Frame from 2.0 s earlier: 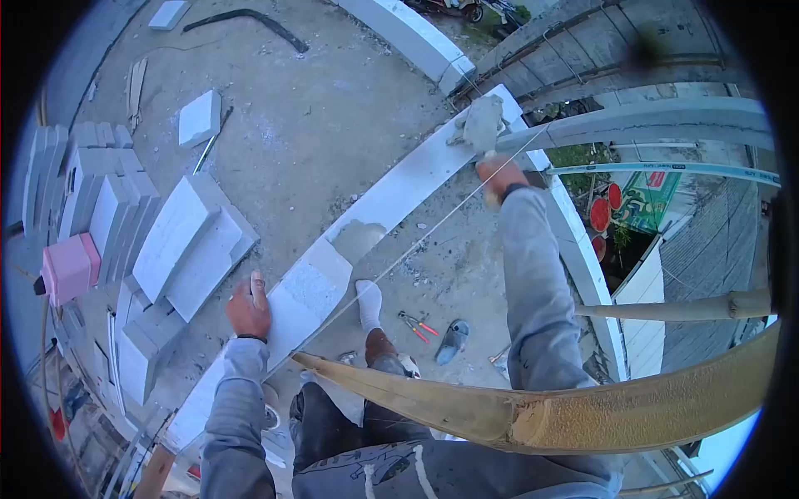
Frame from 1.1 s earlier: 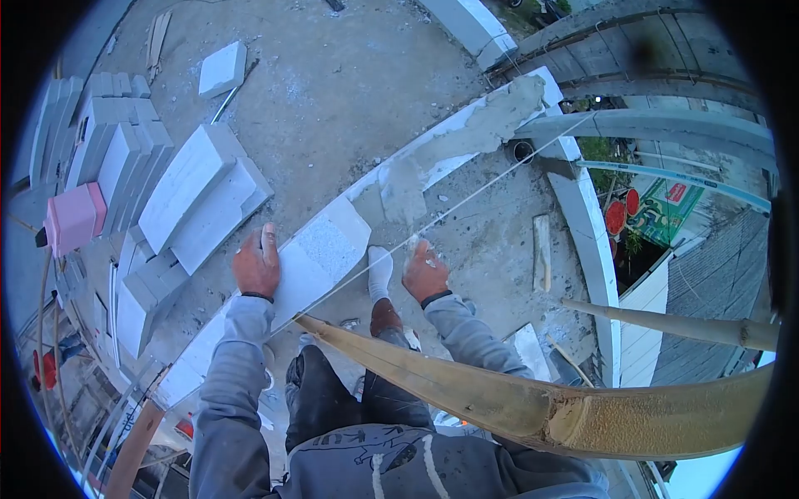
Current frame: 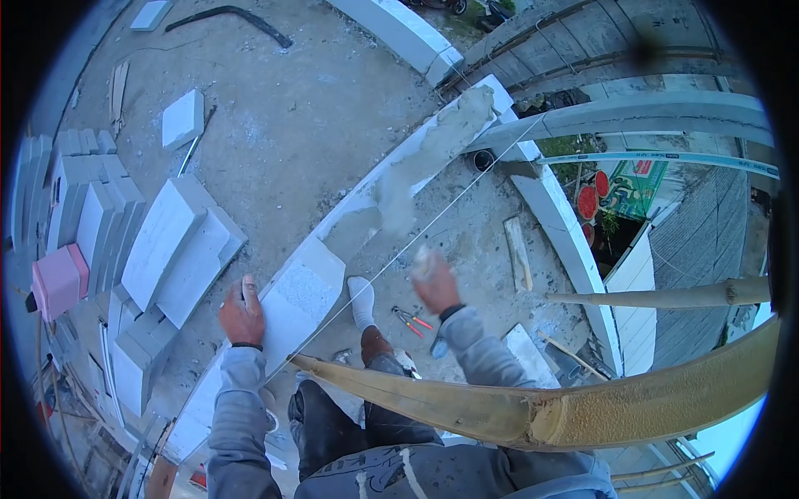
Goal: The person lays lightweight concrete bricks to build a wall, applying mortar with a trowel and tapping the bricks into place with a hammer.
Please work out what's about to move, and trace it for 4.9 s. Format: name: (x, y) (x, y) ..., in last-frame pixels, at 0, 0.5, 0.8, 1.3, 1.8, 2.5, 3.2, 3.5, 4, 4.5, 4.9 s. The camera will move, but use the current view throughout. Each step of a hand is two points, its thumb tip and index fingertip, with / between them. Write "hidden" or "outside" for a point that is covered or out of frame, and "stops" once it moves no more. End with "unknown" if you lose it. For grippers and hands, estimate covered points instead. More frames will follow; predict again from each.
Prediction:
mortar trowel with wooden handle: (399, 218) (473, 110) (461, 151) (385, 230) (376, 264) (379, 257) (474, 118) (466, 138) (403, 204) (369, 263) (405, 258)
right hand: (412, 271)/(425, 257) (484, 140)/(494, 136) (487, 185)/(493, 170) (406, 282)/(416, 259) (418, 312)/(416, 283) (410, 293)/(426, 286) (471, 126)/(469, 137) (460, 155)/(467, 160) (404, 232)/(409, 240) (390, 304)/(403, 293) (426, 302)/(438, 293)

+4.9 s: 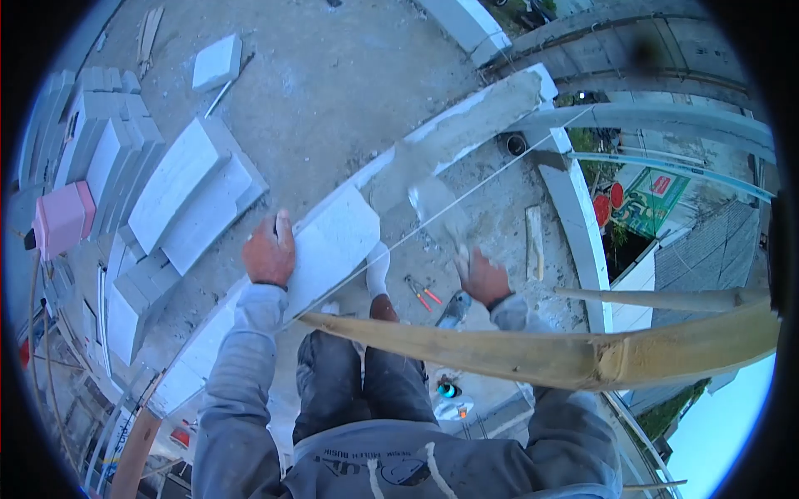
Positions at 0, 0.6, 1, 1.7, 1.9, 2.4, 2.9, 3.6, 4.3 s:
mortar trowel with wooden handle: (444, 217) (477, 159) (516, 200) (600, 130) (589, 107) (543, 91) (576, 109) (580, 121) (585, 119)
left hand: (284, 216)/(279, 225) (285, 216)/(280, 226) (285, 217)/(280, 226) (256, 302)/(249, 289) (434, 438)/(439, 406) (502, 284)/(483, 258) (460, 223)/(452, 210) (458, 223)/(450, 212) (461, 222)/(456, 215)
right hand: (460, 264)/(472, 258) (475, 199)/(488, 197) (509, 227)/(516, 233) (608, 145)/(612, 147) (590, 111)/(594, 108) (569, 97)/(566, 82) (587, 122)/(595, 118) (590, 129)/(595, 134) (597, 134)/(600, 134)

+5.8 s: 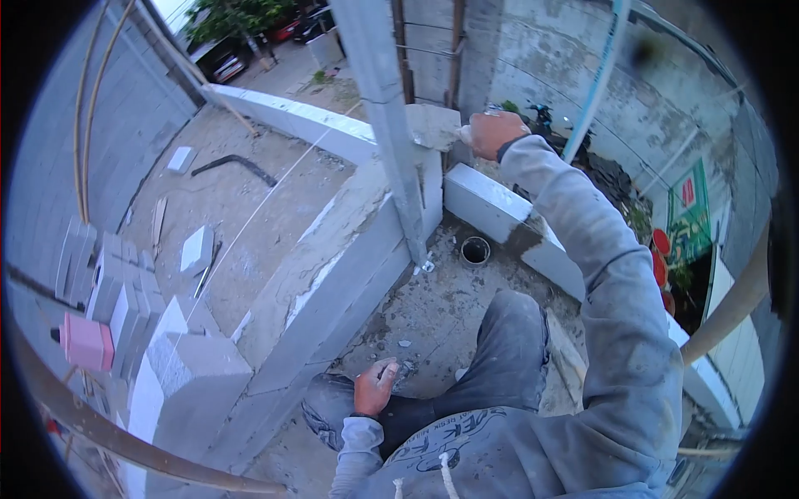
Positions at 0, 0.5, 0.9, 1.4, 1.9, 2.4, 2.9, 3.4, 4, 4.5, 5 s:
mortar trowel with wooden handle: (441, 128) (422, 141) (454, 130) (411, 251) (358, 205) (297, 294) (327, 333) (370, 325) (291, 337) (245, 364) (250, 390)
left hand: (394, 367)/(392, 362) (397, 367)/(396, 363) (391, 373)/(391, 369) (374, 372)/(377, 367) (363, 375)/(367, 371) (361, 375)/(365, 372) (359, 378)/(362, 375) (362, 378)/(362, 373) (361, 378)/(363, 374) (362, 377)/(361, 371) (348, 382)/(342, 365)
right hand: (462, 135)/(481, 135) (433, 150)/(446, 142) (470, 141)/(494, 142) (470, 289)/(473, 275) (416, 237)/(422, 233) (346, 308)/(349, 298) (392, 358)/(397, 340) (424, 345)/(428, 332) (344, 353)/(342, 332) (305, 403)/(311, 395) (306, 409)/(307, 392)

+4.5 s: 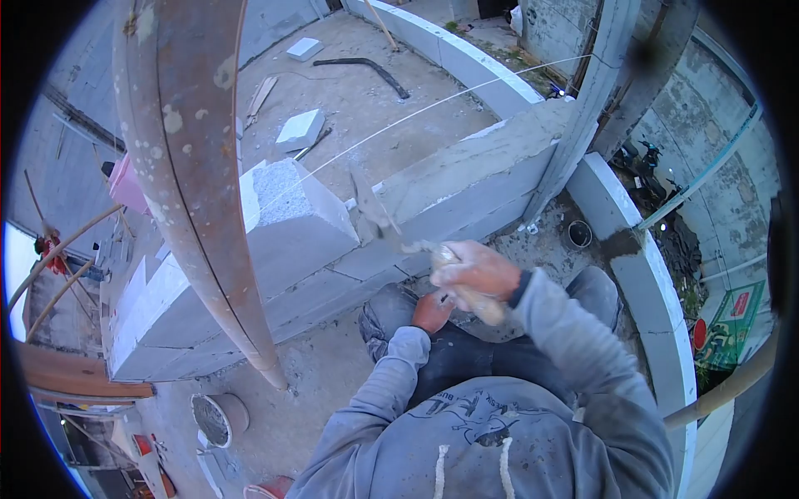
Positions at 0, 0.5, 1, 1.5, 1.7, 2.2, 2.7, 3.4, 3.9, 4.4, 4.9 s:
mortar trowel with wooden handle: (387, 221) (358, 258) (360, 223) (370, 225) (355, 229) (376, 281) (347, 247) (334, 226) (410, 246) (373, 293) (613, 234)
left hand: (455, 297)/(452, 292) (433, 298)/(431, 280) (454, 299)/(450, 296) (457, 303)/(457, 296) (456, 300)/(456, 295) (459, 302)/(457, 299) (463, 293)/(459, 292) (459, 300)/(456, 294) (448, 329)/(454, 333) (467, 299)/(468, 301) (467, 295)/(462, 293)
right hand: (440, 285)/(443, 281) (415, 298)/(420, 283) (416, 253)/(418, 238) (421, 283)/(419, 278) (395, 280)/(399, 276) (444, 311)/(442, 294) (404, 305)/(404, 293) (301, 273)/(301, 285) (431, 317)/(440, 311) (442, 323)/(445, 304) (634, 285)/(641, 275)

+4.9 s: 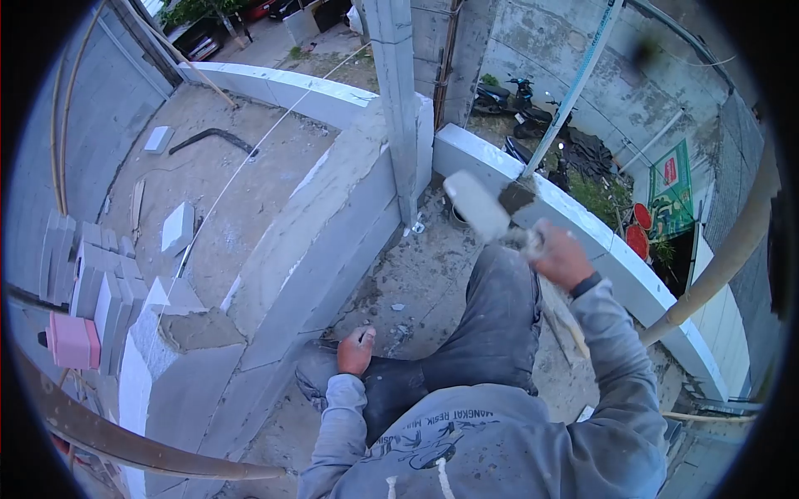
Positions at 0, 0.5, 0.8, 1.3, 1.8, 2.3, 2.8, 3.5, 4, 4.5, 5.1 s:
mortar trowel with wooden handle: (483, 213) (421, 82) (366, 117) (421, 85) (415, 85) (364, 103) (450, 82) (437, 89) (437, 115) (456, 118) (476, 115)
left hand: (372, 333)/(369, 331) (381, 334)/(376, 334) (388, 331)/(381, 333) (395, 316)/(389, 318) (386, 324)/(381, 323) (386, 323)/(382, 324) (386, 326)/(379, 326) (387, 321)/(380, 321) (383, 323)/(376, 323) stops
right hand: (530, 254)/(534, 239) (474, 82)/(465, 69) (431, 91)/(422, 83) (459, 86)/(458, 81) (457, 93)/(451, 83) (441, 94)/(434, 89) (487, 90)/(488, 87) (475, 117)/(477, 119) (473, 147)/(474, 147) (500, 148)/(501, 142) (504, 136)/(512, 128)

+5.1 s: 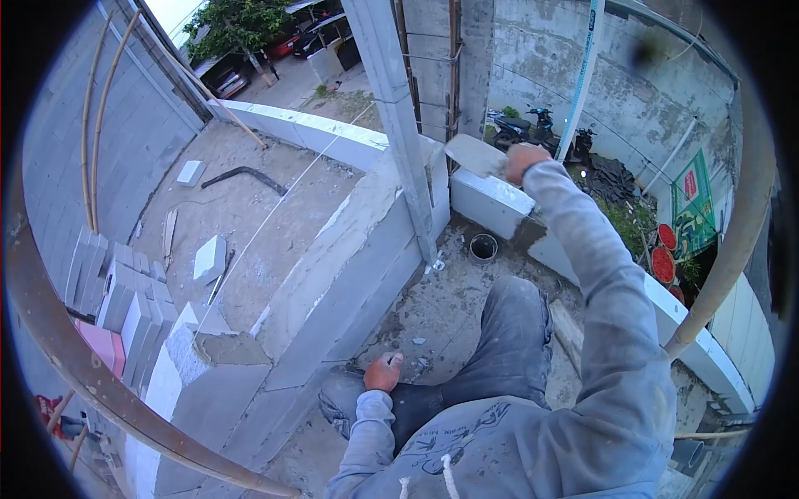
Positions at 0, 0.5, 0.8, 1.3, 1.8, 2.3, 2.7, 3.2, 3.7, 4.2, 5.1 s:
mortar trowel with wooden handle: (481, 157) (450, 192) (463, 220) (429, 252) (361, 321) (359, 309) (298, 290) (339, 495) (288, 333) (236, 314) (267, 313)
left hand: (400, 355)/(394, 355) (401, 356)/(395, 357) (402, 355)/(395, 354) (400, 354)/(397, 354) (397, 360)/(393, 358) (394, 362)/(392, 364) (359, 438)/(368, 442) outside outside outside outside
right hand: (507, 176)/(515, 167) (478, 226)/(484, 217) (491, 239)/(494, 233) (468, 292)/(471, 289) (389, 359)/(391, 362) (404, 349)/(406, 362) (373, 360)/(382, 404) outside (356, 383)/(373, 359) (248, 323)/(268, 327) (294, 344)/(305, 326)

